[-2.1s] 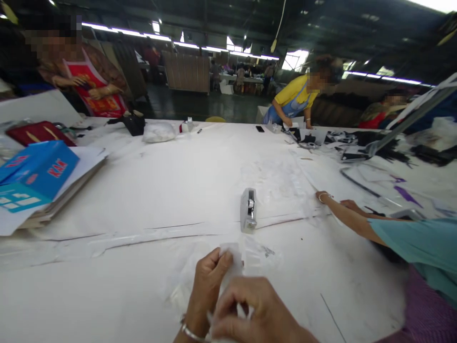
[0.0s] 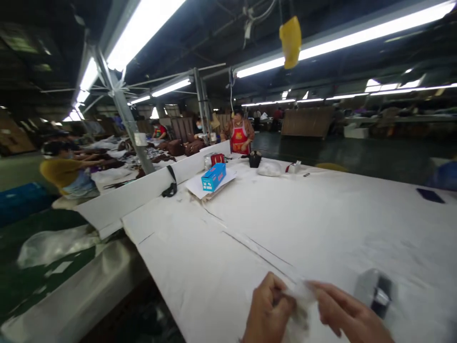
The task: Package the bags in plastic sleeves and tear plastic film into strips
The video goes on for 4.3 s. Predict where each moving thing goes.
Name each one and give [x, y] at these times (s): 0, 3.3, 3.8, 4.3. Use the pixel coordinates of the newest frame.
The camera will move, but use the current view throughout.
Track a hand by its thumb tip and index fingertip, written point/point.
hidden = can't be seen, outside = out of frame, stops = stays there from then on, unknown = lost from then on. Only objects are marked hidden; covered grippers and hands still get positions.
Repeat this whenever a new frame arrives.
bunch of translucent plastic film strips: [298, 307] hidden [332, 282] [327, 324]
right hand: [309, 296]/[301, 287] [413, 311]/[407, 311] outside [327, 295]/[321, 300]

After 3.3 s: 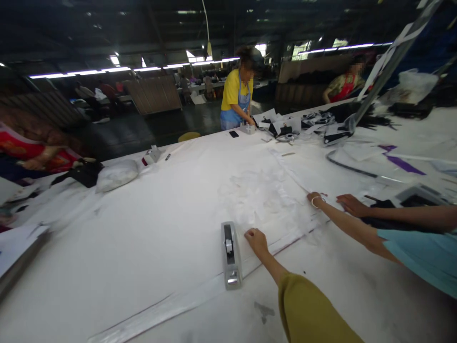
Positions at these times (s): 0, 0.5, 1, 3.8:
right hand: [247, 234]/[246, 237] outside unknown

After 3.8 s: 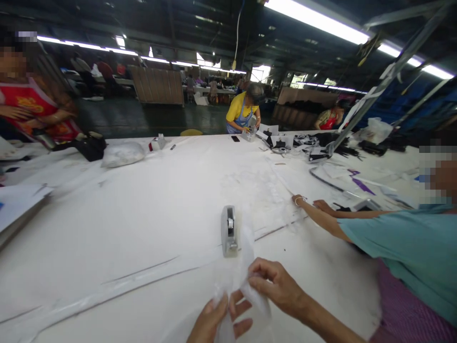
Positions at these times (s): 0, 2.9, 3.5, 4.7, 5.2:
bunch of translucent plastic film strips: [230, 300] outside outside outside outside
left hand: [228, 294]/[233, 303] outside outside outside outside
right hand: [251, 279]/[252, 281] [176, 300]/[188, 292] outside outside outside

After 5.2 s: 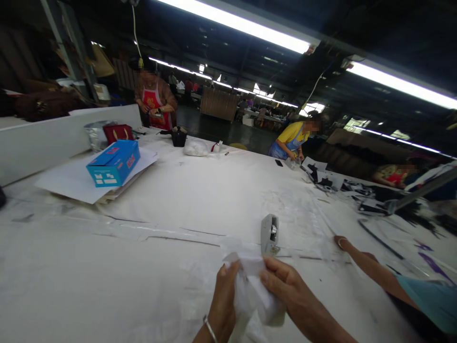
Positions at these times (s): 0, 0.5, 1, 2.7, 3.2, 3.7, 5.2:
bunch of translucent plastic film strips: [248, 288] [234, 284] [232, 289] hidden hidden hidden [245, 302]
translucent plastic film strip: hidden hidden hidden [265, 316] [260, 311] [254, 294] hidden
left hand: [242, 258]/[244, 264] [232, 262]/[240, 265] [235, 268]/[237, 263] unknown
right hand: [260, 274]/[246, 262] [240, 285]/[236, 268] [235, 299]/[234, 272] outside [260, 320]/[259, 300] [242, 276]/[248, 278] [269, 241]/[261, 240]

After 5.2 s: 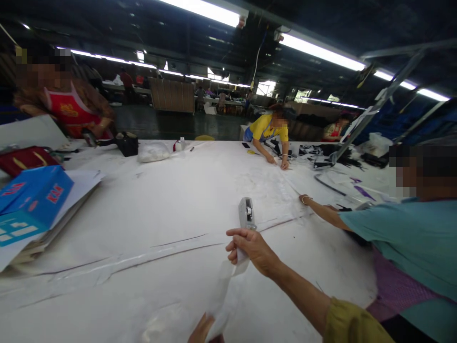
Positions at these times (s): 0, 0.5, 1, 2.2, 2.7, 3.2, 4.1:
bunch of translucent plastic film strips: [218, 310] [200, 315] [188, 320] [219, 306] [223, 305] [222, 309] [215, 303]
right hand: [233, 235]/[229, 234] [241, 240]/[237, 237] [258, 262]/[256, 259] [230, 265]/[216, 252] [225, 261]/[225, 262] [233, 262]/[232, 262] [229, 264]/[229, 265]

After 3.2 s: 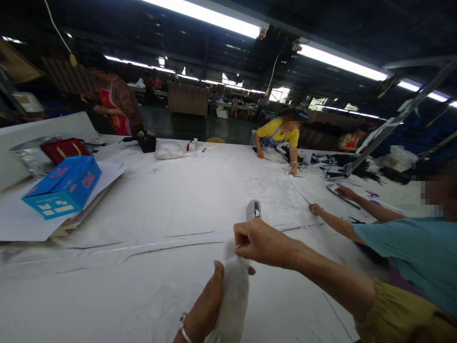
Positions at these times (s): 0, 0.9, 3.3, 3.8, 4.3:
bunch of translucent plastic film strips: [234, 291] [228, 285] hidden hidden [245, 268]
left hand: [222, 261]/[246, 271] [234, 263]/[242, 265] unknown
right hand: [246, 251]/[245, 251] [241, 252]/[241, 255] [301, 227]/[304, 224] [302, 224]/[301, 224] [254, 277]/[255, 285]

